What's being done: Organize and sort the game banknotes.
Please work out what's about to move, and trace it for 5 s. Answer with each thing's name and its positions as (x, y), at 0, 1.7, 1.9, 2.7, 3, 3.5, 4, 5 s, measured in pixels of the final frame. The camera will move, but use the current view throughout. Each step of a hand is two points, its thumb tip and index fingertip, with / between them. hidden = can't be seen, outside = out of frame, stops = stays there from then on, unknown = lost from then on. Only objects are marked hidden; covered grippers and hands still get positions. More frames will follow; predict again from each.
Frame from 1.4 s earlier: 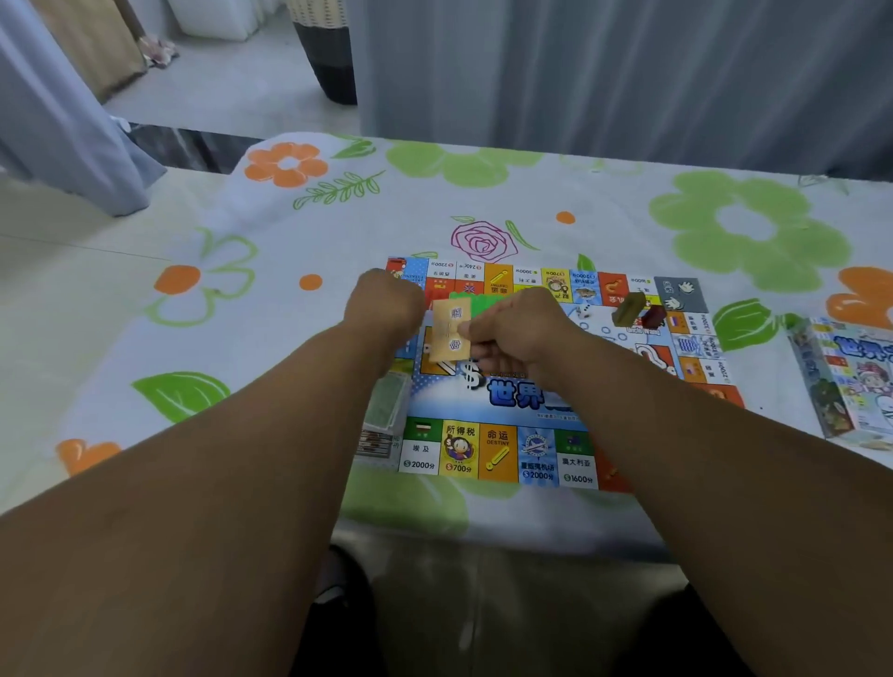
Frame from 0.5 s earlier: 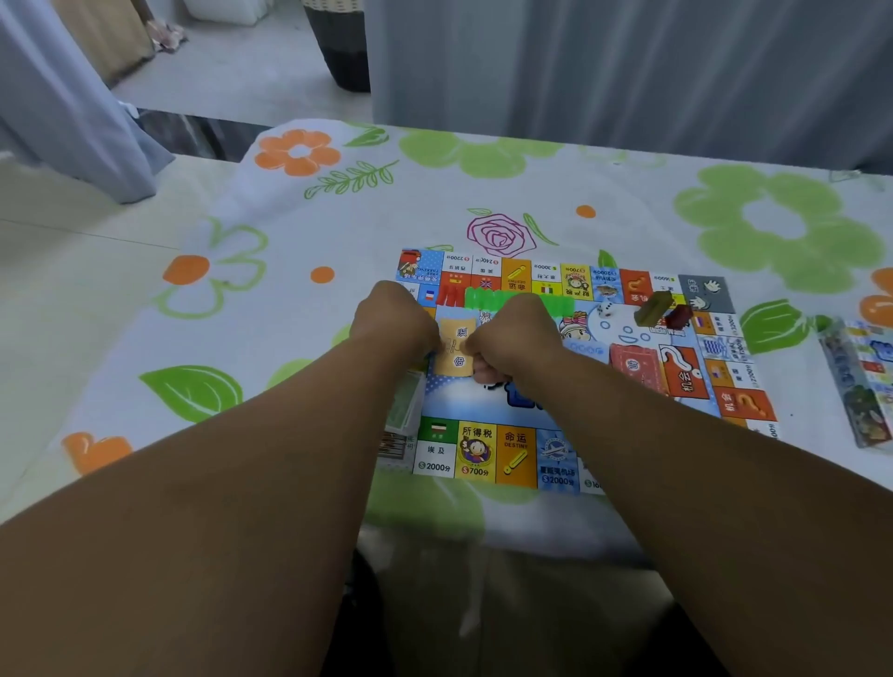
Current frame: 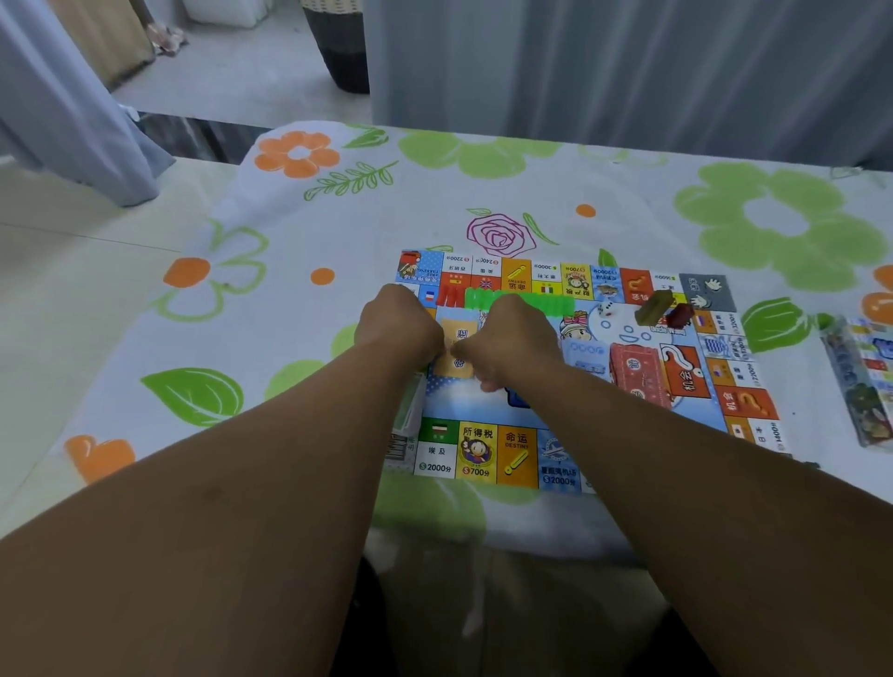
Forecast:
red card stack: (638, 374) (663, 383) (661, 383) (654, 381) (661, 379) (691, 355) (705, 375) (720, 378)
right hand: (459, 346)/(481, 349) (658, 379)/(675, 367) (631, 381)/(657, 367) (617, 383)/(643, 356) (621, 381)/(650, 355) (626, 352)/(648, 346) (675, 339)/(660, 321) (688, 334)/(680, 326)

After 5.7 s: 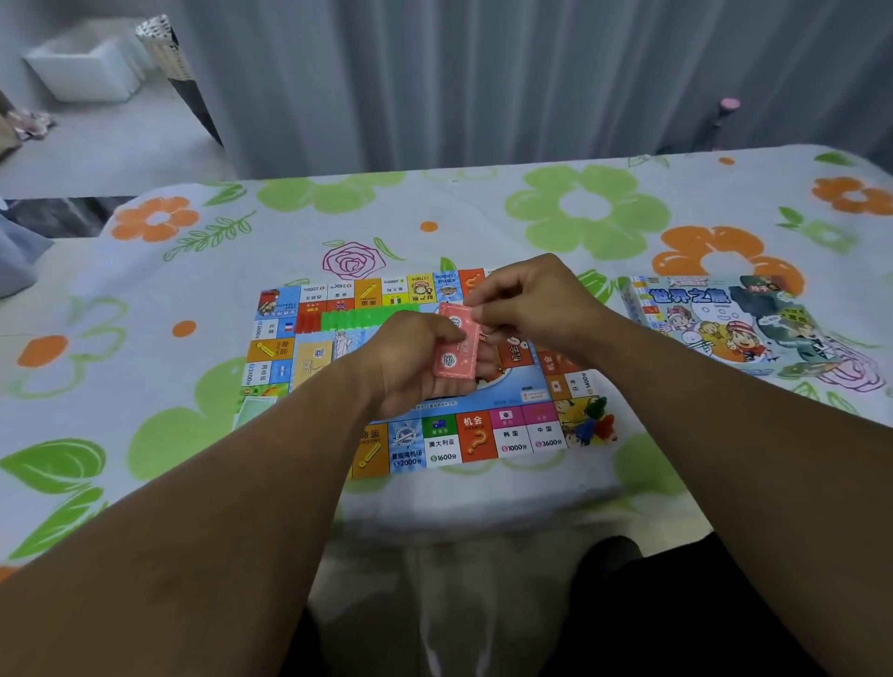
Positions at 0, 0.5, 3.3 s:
red card stack: (456, 342) (458, 343) (513, 346)
left hand: (456, 336)/(483, 343) (457, 336)/(486, 345) (481, 342)/(485, 335)
right hand: (481, 315)/(474, 310) (479, 318)/(475, 313) (517, 343)/(535, 342)

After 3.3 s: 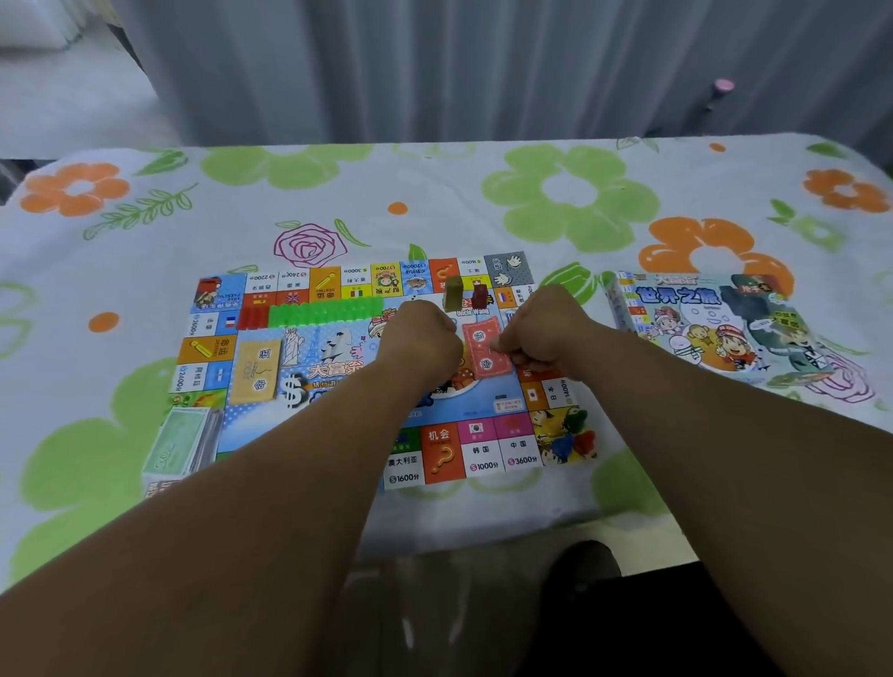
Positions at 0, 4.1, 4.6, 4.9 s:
blue banknote stack: hidden (388, 377) (366, 350) (360, 360)
right hand: (491, 345)/(511, 343) (408, 373)/(414, 369) (380, 350)/(386, 336) (381, 327)/(364, 310)

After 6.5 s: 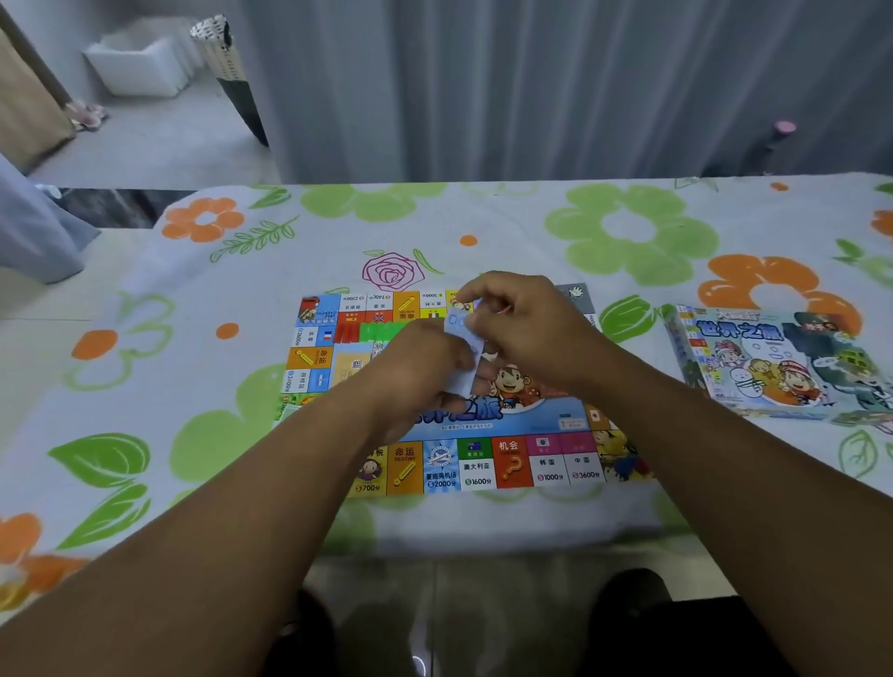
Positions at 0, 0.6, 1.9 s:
blue banknote stack: (463, 349) (460, 349) (450, 331)
left hand: (465, 358)/(486, 348) (456, 340)/(483, 344) (440, 329)/(442, 329)
right hand: (473, 314)/(460, 314) (487, 316)/(469, 310) (467, 331)/(469, 340)

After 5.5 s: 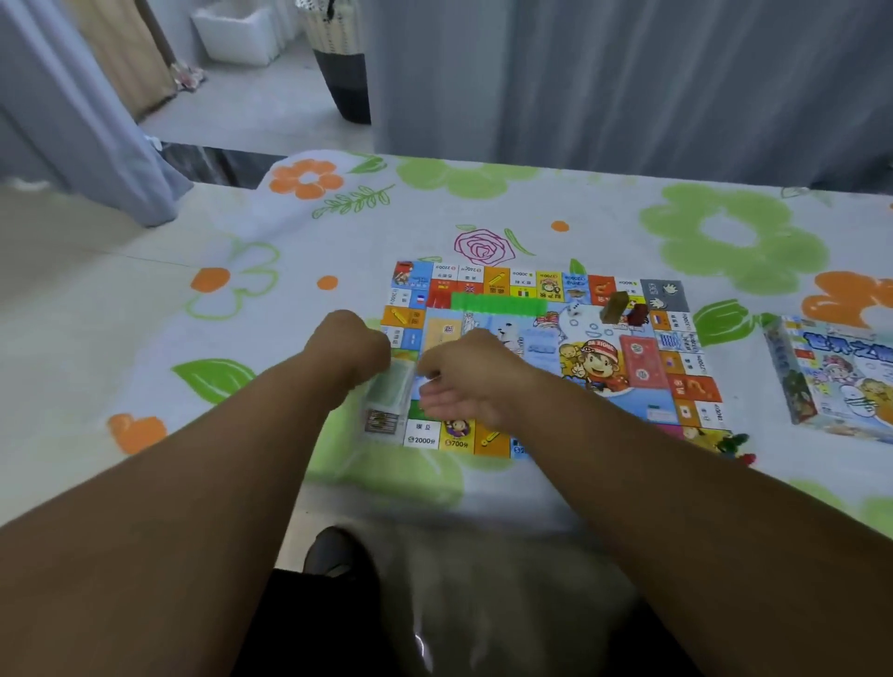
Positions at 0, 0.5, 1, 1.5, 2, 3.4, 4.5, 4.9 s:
mixed banknote stack: (391, 385) (389, 391) (392, 398) (393, 399) (401, 376) (405, 386) (319, 348) (321, 368)
left hand: (378, 357)/(374, 354) (381, 371)/(379, 368) (394, 370)/(389, 366) (395, 371)/(392, 367) (396, 363)/(419, 352) (411, 405)/(438, 392) (354, 362)/(352, 320) (339, 357)/(355, 333)
right hand: (415, 371)/(433, 365) (418, 375)/(419, 372) (419, 384)/(418, 376) (423, 387)/(415, 385) (420, 361)/(419, 362) (373, 425)/(396, 317) (406, 396)/(429, 387) (401, 386)/(429, 381)

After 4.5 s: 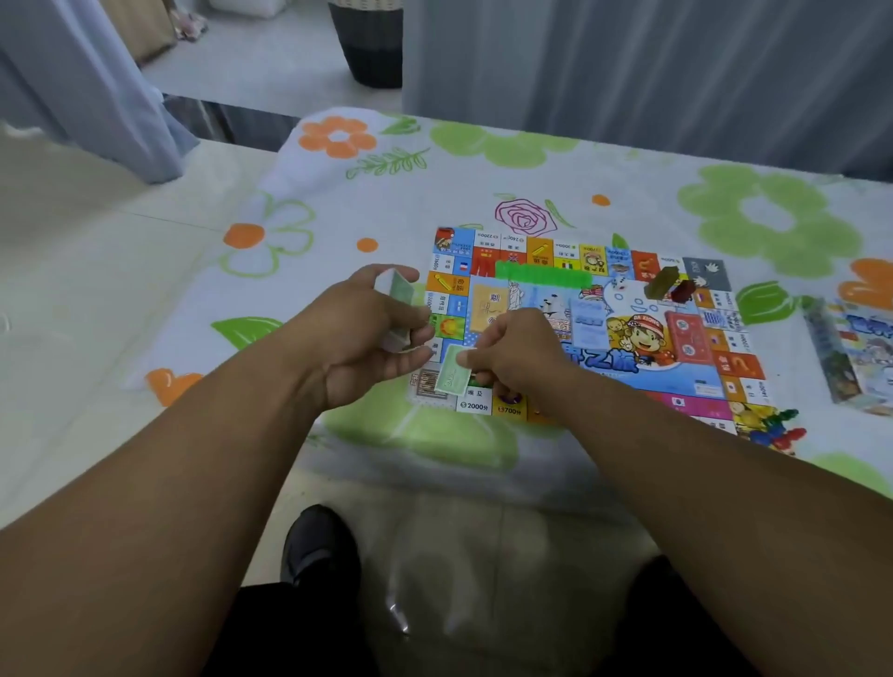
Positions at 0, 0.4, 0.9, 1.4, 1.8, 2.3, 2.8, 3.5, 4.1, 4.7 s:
mixed banknote stack: (395, 304) (396, 325) (421, 344) (395, 344) (432, 342) (426, 344) (426, 345) (395, 347) (410, 348) (390, 349)
green banknote: hidden (409, 319) (456, 345) (452, 373) (453, 377) (455, 383) (455, 383) (455, 383) hidden hidden
purple banknote: hidden hidden (428, 334) (402, 338) (443, 341) (495, 360) (497, 379) stops
green banknote: hidden hidden hidden hidden hidden (442, 341) (442, 343) (452, 357) (455, 378) (455, 378)
green banknote: hidden hidden hidden hidden hidden hidden hidden (399, 345) (417, 348) (446, 356)
left hand: (426, 321)/(425, 278) (411, 315)/(426, 291) (446, 355)/(450, 327) (424, 324)/(421, 312) (439, 352)/(451, 321) (452, 352)/(452, 325) (431, 348)/(447, 326) (417, 350)/(416, 328) (414, 354)/(431, 332) (410, 355)/(414, 351)
right hand: (462, 362)/(483, 354) (457, 351)/(486, 347) (460, 329)/(466, 332) (459, 359)/(478, 351) (470, 311)/(470, 329) (509, 353)/(517, 354) (506, 364)/(525, 369) (466, 344)/(476, 347) (450, 319)/(458, 334) (457, 340)/(471, 341)

